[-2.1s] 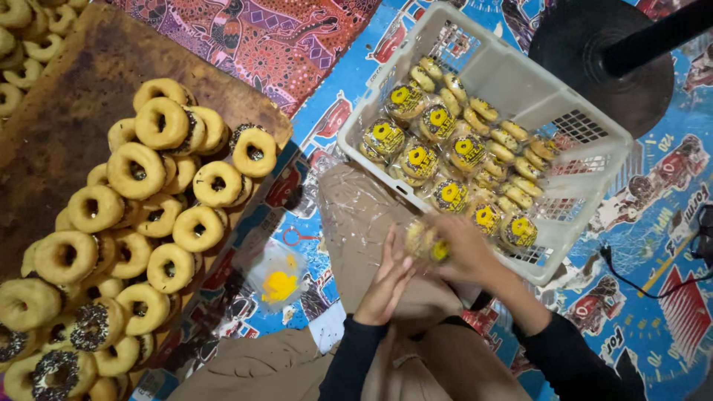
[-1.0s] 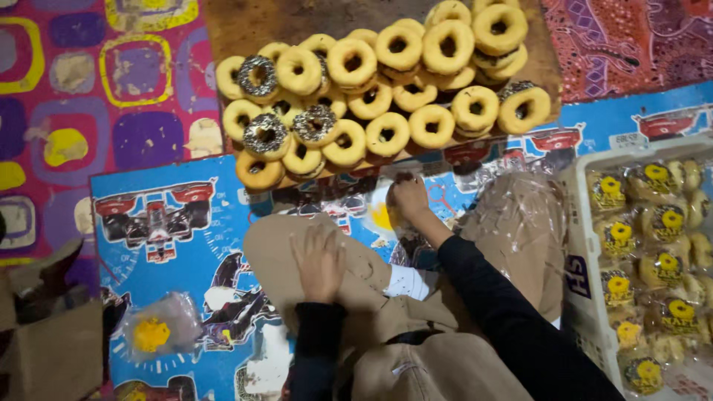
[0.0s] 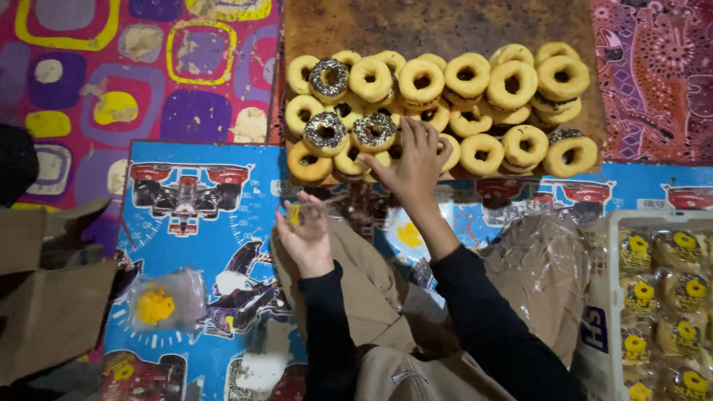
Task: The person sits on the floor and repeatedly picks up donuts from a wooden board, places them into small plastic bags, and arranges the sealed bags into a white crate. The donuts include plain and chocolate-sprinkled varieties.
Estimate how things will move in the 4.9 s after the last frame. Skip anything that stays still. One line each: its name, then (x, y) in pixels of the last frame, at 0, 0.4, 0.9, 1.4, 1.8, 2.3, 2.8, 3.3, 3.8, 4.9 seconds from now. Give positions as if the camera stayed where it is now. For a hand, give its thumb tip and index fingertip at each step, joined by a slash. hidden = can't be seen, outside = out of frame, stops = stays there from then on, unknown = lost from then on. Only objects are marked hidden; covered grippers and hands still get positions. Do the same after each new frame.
chocolate-sprinkled donut: (374, 131) (371, 240) (373, 224) (427, 296) (432, 306) (407, 271) (385, 241) (386, 283) (333, 238) (332, 258)
clear plastic bag with yellow label: (299, 214) (320, 215) (370, 221) (434, 294) (439, 306) (426, 318) (385, 242) (387, 275) (339, 236) (336, 260)
left hand: (279, 212)/(288, 203) (304, 206)/(317, 188) (352, 210)/(357, 190) (416, 267)/(426, 268) (412, 273)/(427, 276) (403, 290)/(407, 291) (363, 242)/(366, 217) (362, 240)/(369, 235) (313, 230)/(311, 235) (314, 261)/(313, 260)
right hand: (369, 160)/(403, 131) (378, 255)/(386, 226) (399, 264)/(391, 260) (429, 273)/(422, 256) (435, 293)/(434, 275) (424, 310)/(422, 286) (473, 254)/(479, 199) (387, 254)/(377, 231) (377, 217)/(371, 222) (365, 262)/(365, 260)

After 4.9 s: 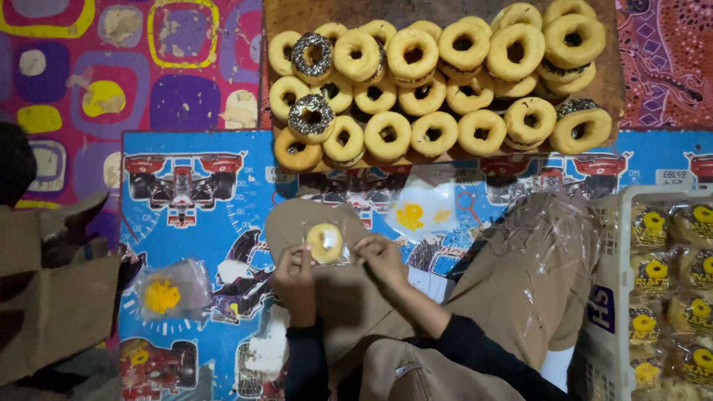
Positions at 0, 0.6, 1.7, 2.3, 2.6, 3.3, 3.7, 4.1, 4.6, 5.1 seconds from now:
chocolate-sprinkled donut: (324, 242) (356, 189) (356, 189) (356, 189) (356, 189) (356, 189) (356, 189) (356, 189) (356, 189) (386, 209)
chocolate-sprinkled donut: (311, 117) (311, 117) (299, 120) (323, 222) (376, 272) (385, 299) (358, 232) (362, 279) (334, 256) (435, 234)
clear plastic bag with yellow label: (326, 244) (357, 189) (357, 189) (357, 189) (357, 189) (357, 189) (357, 189) (357, 189) (357, 189) (391, 210)
clear plastic bag with yellow label: hidden (416, 208) (255, 214) (317, 216) (365, 240) (385, 282) (359, 228) (364, 276) (334, 257) (433, 233)
left hand: (306, 245)/(305, 244) (402, 199)/(391, 189) (225, 214)/(237, 202) (300, 218)/(298, 182) (342, 218)/(356, 202) (380, 263)/(388, 257) (350, 256)/(320, 219) (340, 233)/(347, 232) (314, 264)/(312, 269) (368, 200)/(371, 184)
right hand: (360, 243)/(360, 241) (425, 193)/(425, 192) (304, 141)/(326, 94) (340, 248)/(360, 197) (378, 261)/(372, 249) (421, 254)/(415, 236) (391, 270)/(394, 207) (363, 254)/(359, 230) (351, 256)/(355, 259) (429, 235)/(433, 214)

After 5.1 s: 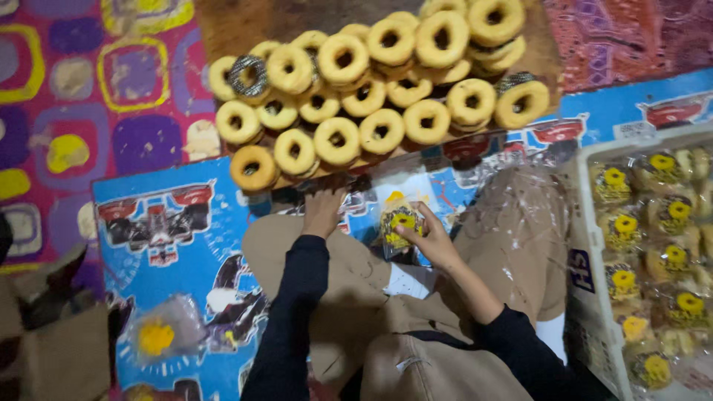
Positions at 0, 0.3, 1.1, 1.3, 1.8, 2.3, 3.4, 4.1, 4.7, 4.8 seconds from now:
chocolate-sprinkled donut: (359, 211) (379, 219) hidden hidden hidden hidden hidden hidden hidden hidden
chocolate-sprinkled donut: (402, 226) (435, 249) (684, 353) hidden hidden hidden hidden hidden hidden hidden
chocolate-sprinkled donut: (521, 105) (521, 105) (521, 105) (521, 105) (521, 105) (521, 105) (440, 222) (388, 230) (397, 275) (386, 284)
clear plastic bag with yellow label: (365, 212) (392, 217) hidden hidden hidden hidden hidden hidden hidden hidden
clear plastic bag with yellow label: (402, 226) (435, 249) (684, 353) hidden hidden hidden hidden hidden hidden hidden
clear plastic bag with yellow label: hidden hidden hidden hidden (392, 210) (384, 206) (371, 189) (380, 221) (397, 271) (388, 279)
left hand: (341, 205)/(341, 189) (381, 225)/(384, 212) (411, 217)/(423, 213) (344, 229)/(333, 216) (342, 246)/(337, 236) (369, 219)/(358, 204) (351, 187)/(364, 177) (354, 204)/(356, 191) (394, 259)/(392, 260) (384, 255)/(390, 251)
right hand: (398, 229)/(400, 208) (431, 254)/(433, 233) (711, 360)/outside (598, 274)/(605, 261) (389, 188)/(389, 187) (385, 196)/(388, 194) (443, 236)/(484, 184) (386, 238)/(381, 230) (410, 259)/(400, 246) (425, 229)/(422, 221)

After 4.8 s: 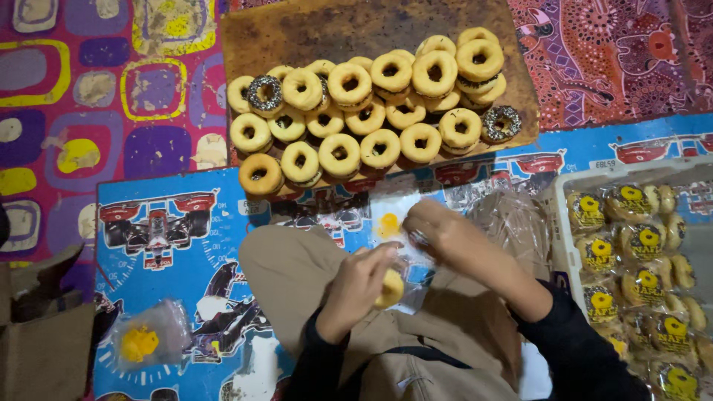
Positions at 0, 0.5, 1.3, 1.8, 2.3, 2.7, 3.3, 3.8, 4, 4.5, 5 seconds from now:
chocolate-sprinkled donut: (387, 288) (362, 234) (315, 255) (354, 206) stops
chocolate-sprinkled donut: (501, 124) (501, 124) (501, 124) (501, 124) (501, 124) (501, 124) (501, 124) (511, 138) (451, 210) (419, 247) (425, 278)
clear plastic bag with yellow label: (389, 283) (362, 230) (317, 256) (354, 206) stops
clear plastic bag with yellow label: hidden hidden hidden (389, 224) (392, 220) (421, 232) (434, 190) (377, 196) (384, 195) (410, 232) (425, 273)
left hand: (386, 258)/(392, 255) (346, 258)/(327, 234) (302, 254)/(299, 260) (358, 219)/(346, 209) (374, 208)/(367, 200) (423, 218)/(425, 222) (411, 180)/(418, 174) (353, 192)/(367, 182) (363, 193)/(373, 174) (383, 211)/(375, 198) (416, 259)/(416, 260)
right hand: (425, 236)/(423, 227) (356, 256)/(367, 202) (354, 246)/(354, 252) (392, 205)/(390, 201) (392, 217)/(393, 207) (431, 247)/(428, 240) (441, 238)/(439, 200) (507, 158)/(541, 103) (455, 231)/(502, 176) (417, 240)/(415, 228) (429, 262)/(413, 242)

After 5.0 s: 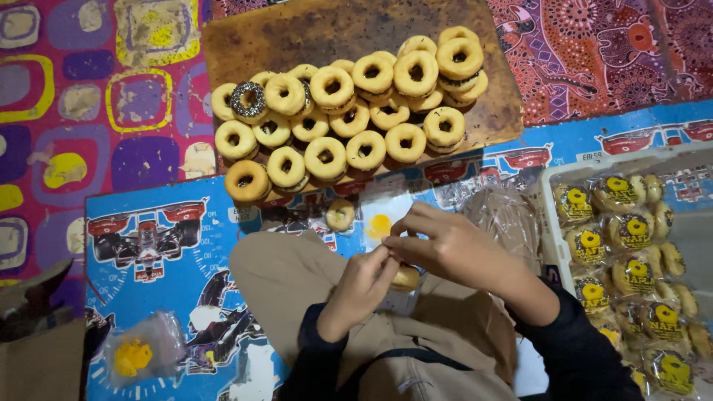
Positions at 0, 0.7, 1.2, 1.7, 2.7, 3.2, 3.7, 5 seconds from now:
chocolate-sprinkled donut: (404, 276) (342, 215) (328, 260) (313, 253) (342, 210) stops
chocolate-sprinkled donut: (444, 126) (444, 126) (444, 126) (444, 126) (444, 126) (444, 126) (444, 121) (360, 206)
clear plastic bag with yellow label: (402, 271) (341, 214) (326, 254) (315, 254) (342, 209) stops
clear plastic bag with yellow label: hidden hidden hidden hidden (379, 227) (425, 198) (341, 203) (337, 199)
left hand: (397, 258)/(398, 259) (337, 250)/(306, 221) (298, 229)/(300, 229) (296, 256)/(295, 259) (356, 226)/(355, 217) (431, 231)/(437, 220) (316, 193)/(326, 187) (333, 202)/(323, 170)
right hand: (407, 260)/(390, 240) (358, 253)/(362, 196) (340, 217)/(339, 228) (349, 246)/(350, 258) (386, 223)/(385, 216) (423, 234)/(418, 214) (442, 139)/(431, 120) (366, 221)/(396, 172)

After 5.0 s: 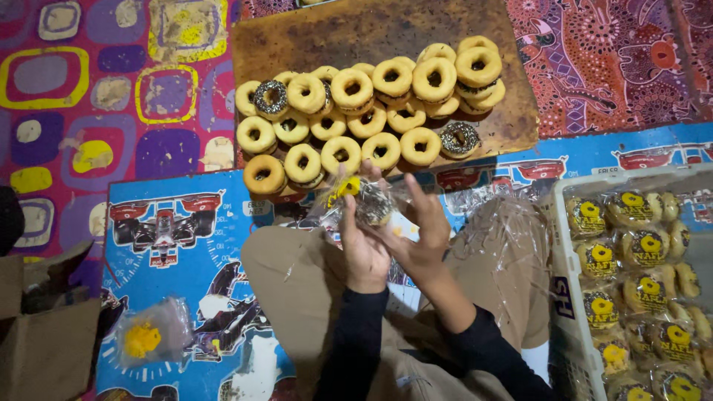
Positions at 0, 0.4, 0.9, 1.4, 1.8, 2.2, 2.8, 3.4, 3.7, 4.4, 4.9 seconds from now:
chocolate-sprinkled donut: (371, 204) (381, 216) (395, 273) (383, 271) (364, 230) (350, 270) (324, 244) (350, 211) stops
chocolate-sprinkled donut: (459, 139) (459, 139) (459, 139) (459, 139) (459, 139) (459, 139) (459, 139) (459, 139) (459, 139) (431, 204) (363, 215)
clear plastic bag with yellow label: (349, 195) (371, 208) (394, 265) (385, 269) (362, 228) (350, 264) (324, 244) (350, 211) stops
clear plastic bag with yellow label: hidden hidden hidden hidden hidden hidden (393, 223) (399, 227) (449, 200) (346, 206) (355, 209)
left hand: (344, 198)/(337, 167) (335, 198)/(348, 183) (396, 246)/(405, 250) (379, 250)/(386, 247) (349, 243)/(322, 212) (327, 235)/(330, 237) (312, 248)/(295, 244) (391, 217)/(384, 199) (419, 231)/(417, 211) (325, 204)/(342, 189) (349, 204)/(339, 193)
right hand: (376, 219)/(408, 172) (389, 237)/(386, 229) (397, 243)/(390, 226) (427, 230)/(426, 213) (367, 258)/(369, 213) (356, 226)/(351, 229) (380, 227)/(381, 224) (407, 236)/(405, 230) (422, 241)/(426, 212) (436, 221)/(475, 167) (384, 244)/(371, 231)

